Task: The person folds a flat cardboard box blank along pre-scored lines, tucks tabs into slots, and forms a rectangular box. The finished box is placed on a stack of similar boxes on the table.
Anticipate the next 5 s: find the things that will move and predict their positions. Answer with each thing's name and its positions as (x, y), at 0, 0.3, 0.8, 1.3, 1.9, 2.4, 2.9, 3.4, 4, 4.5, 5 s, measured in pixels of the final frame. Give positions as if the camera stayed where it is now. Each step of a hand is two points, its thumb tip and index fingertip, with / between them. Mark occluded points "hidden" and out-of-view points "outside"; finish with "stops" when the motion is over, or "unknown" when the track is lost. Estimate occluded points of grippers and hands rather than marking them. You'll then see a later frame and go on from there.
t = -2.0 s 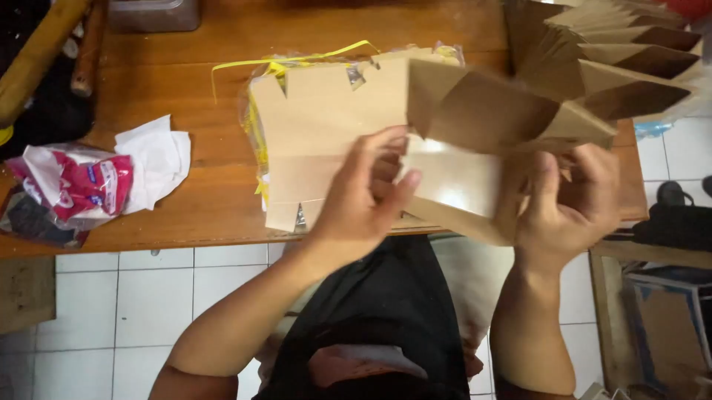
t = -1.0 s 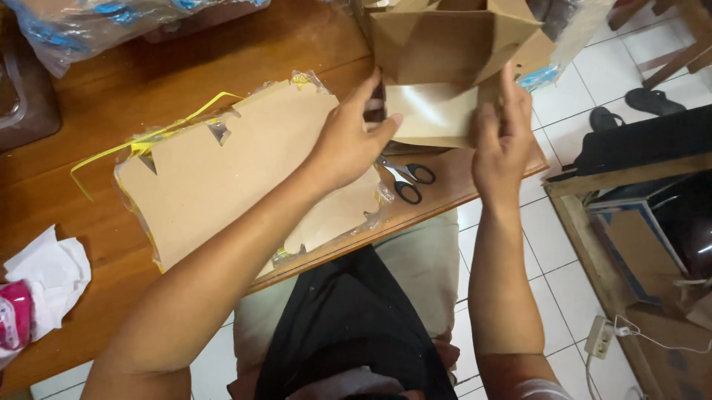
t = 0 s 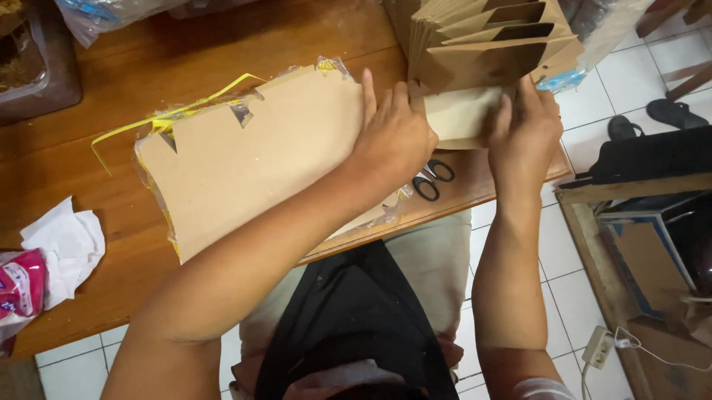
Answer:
flat die-cut cardboard box blank: (267, 161) (267, 161) (267, 161) (267, 161) (266, 176) (266, 176) (266, 177) (266, 176) (276, 173) (277, 174) (265, 177)
left hand: (422, 129)/(413, 91) (426, 122)/(414, 77) (424, 150)/(408, 87) (227, 252)/(197, 207) (237, 278)/(218, 249) (216, 266)/(213, 259) (227, 281)/(214, 268) (210, 273)/(213, 264) (231, 256)/(234, 236) (238, 280)/(225, 251) (176, 290)/(177, 276)
right hand: (509, 102)/(515, 65) (519, 101)/(525, 73) (542, 99)/(565, 79) (261, 274)/(239, 233) (262, 263)/(243, 242) (257, 248)/(239, 246) (261, 261)/(253, 249) (252, 246)/(242, 237) (263, 237)/(249, 155) (265, 231)/(264, 143) (232, 249)/(197, 203)

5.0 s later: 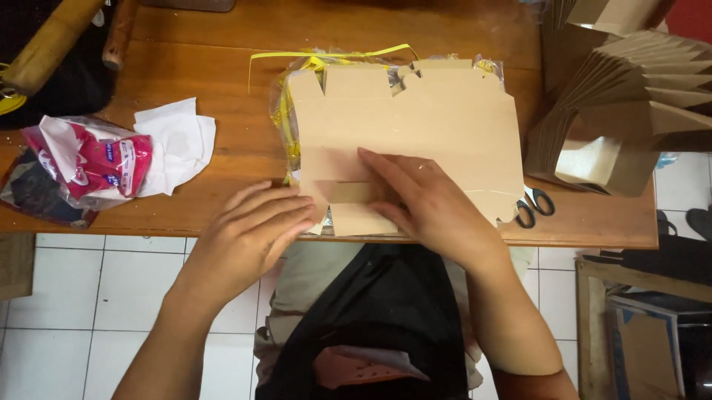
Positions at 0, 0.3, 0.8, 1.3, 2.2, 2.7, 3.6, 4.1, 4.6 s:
left hand: (306, 226)/(314, 213) (311, 214)/(314, 201) (320, 195)/(298, 162) (307, 133)/(294, 97) (330, 114)/(313, 88) (324, 134)/(328, 123) (340, 93)/(343, 79) (335, 137)/(362, 118) (359, 162)/(358, 121)
right hand: (371, 207)/(364, 152) (369, 203)/(363, 153) (364, 193)/(354, 149) (325, 209)/(322, 186) (338, 233)/(333, 201) (338, 234)/(333, 202) (341, 235)/(334, 205) (361, 219)/(335, 204) (373, 179)/(365, 149)

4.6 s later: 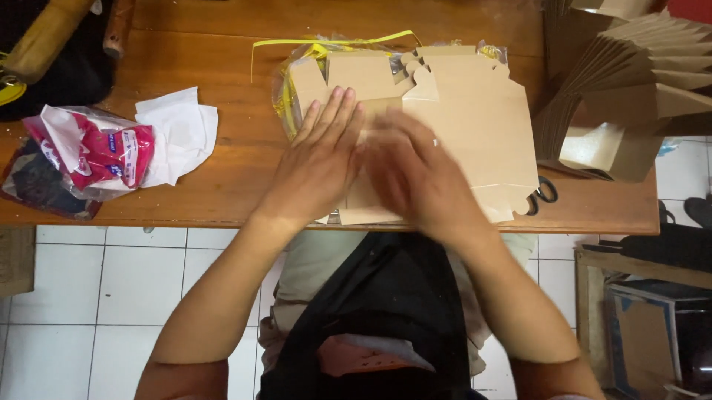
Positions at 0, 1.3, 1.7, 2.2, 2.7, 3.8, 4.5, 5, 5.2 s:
left hand: (363, 148)/(362, 107) (384, 151)/(374, 117) (385, 150)/(374, 114) (383, 149)/(373, 115) (383, 150)/(373, 113) stops
right hand: (378, 164)/(370, 134) (433, 107)/(436, 72) (419, 99)/(432, 71) (413, 99)/(422, 59) (425, 99)/(416, 97) (421, 154)/(442, 97) (445, 208)/(437, 197) (441, 192)/(432, 189) (435, 191)/(431, 180)

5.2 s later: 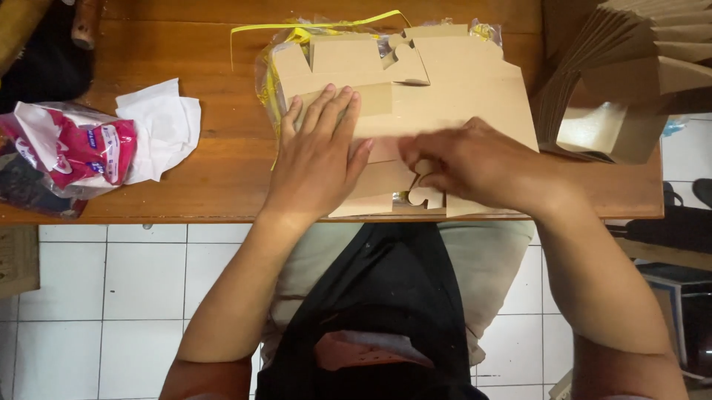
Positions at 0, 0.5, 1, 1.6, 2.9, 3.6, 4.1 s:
flat die-cut cardboard box blank: (406, 128) (404, 128) (405, 129) (393, 137) stops
left hand: (369, 141)/(357, 97) (370, 142)/(356, 97) (369, 138)/(360, 100) (397, 138)/(378, 92) (387, 139)/(371, 95) (390, 140)/(372, 91) (424, 128)/(437, 100)
right hand: (423, 181)/(418, 170) (440, 177)/(468, 97) (426, 182)/(447, 93) (433, 118)/(438, 68) (445, 90)/(440, 43) (425, 144)/(434, 101) (439, 142)/(444, 104)

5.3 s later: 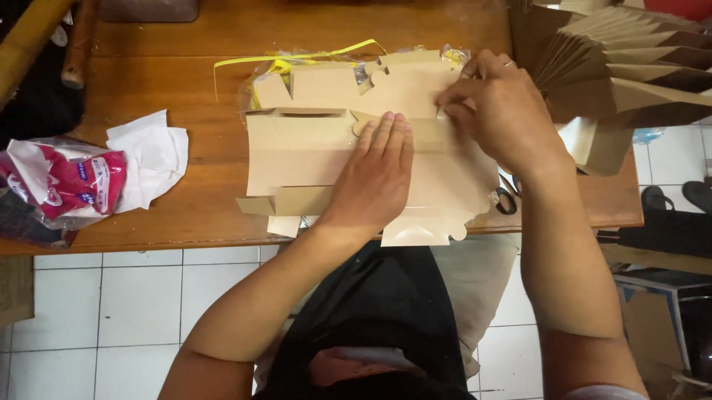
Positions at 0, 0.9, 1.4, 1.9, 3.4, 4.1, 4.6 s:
left hand: (401, 162)/(410, 125) (398, 168)/(409, 129) (394, 163)/(409, 129) (395, 171)/(407, 132) (445, 158)/(452, 131) (391, 238)/(396, 217) (406, 201)/(395, 182)
right hand: (448, 104)/(438, 100) (456, 149)/(467, 105) (455, 110)/(441, 109) (456, 133)/(453, 131) (481, 141)/(479, 118) (439, 240)/(431, 215) (430, 209)/(437, 181)

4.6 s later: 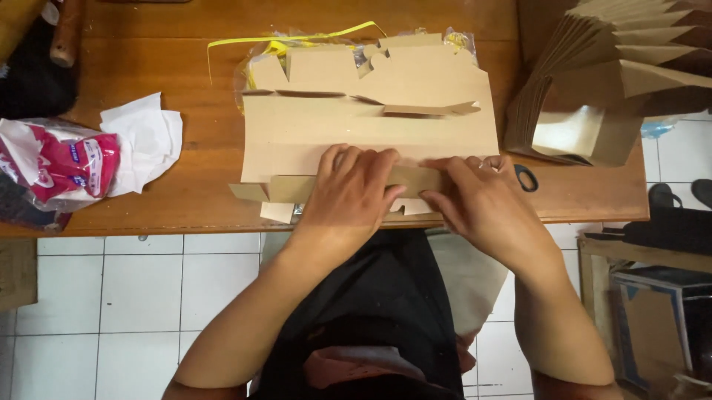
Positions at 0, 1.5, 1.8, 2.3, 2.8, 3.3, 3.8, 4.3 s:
flat die-cut cardboard box blank: (369, 142) (369, 149) (367, 151) (365, 151) (368, 147) (364, 126) (403, 136) (413, 130)
left hand: (401, 187)/(390, 167) (398, 199)/(416, 200) (395, 211)/(399, 225) (447, 234)/(444, 176) (442, 214)/(442, 182) (371, 204)/(393, 185) (348, 222)/(340, 216) (352, 215)/(367, 203)
right hand: (426, 195)/(434, 167) (465, 207)/(460, 197) (457, 184)/(458, 188) (459, 193)/(505, 152) (489, 176)/(515, 138) (448, 144)/(464, 104) (481, 209)/(444, 191) (463, 229)/(451, 211)

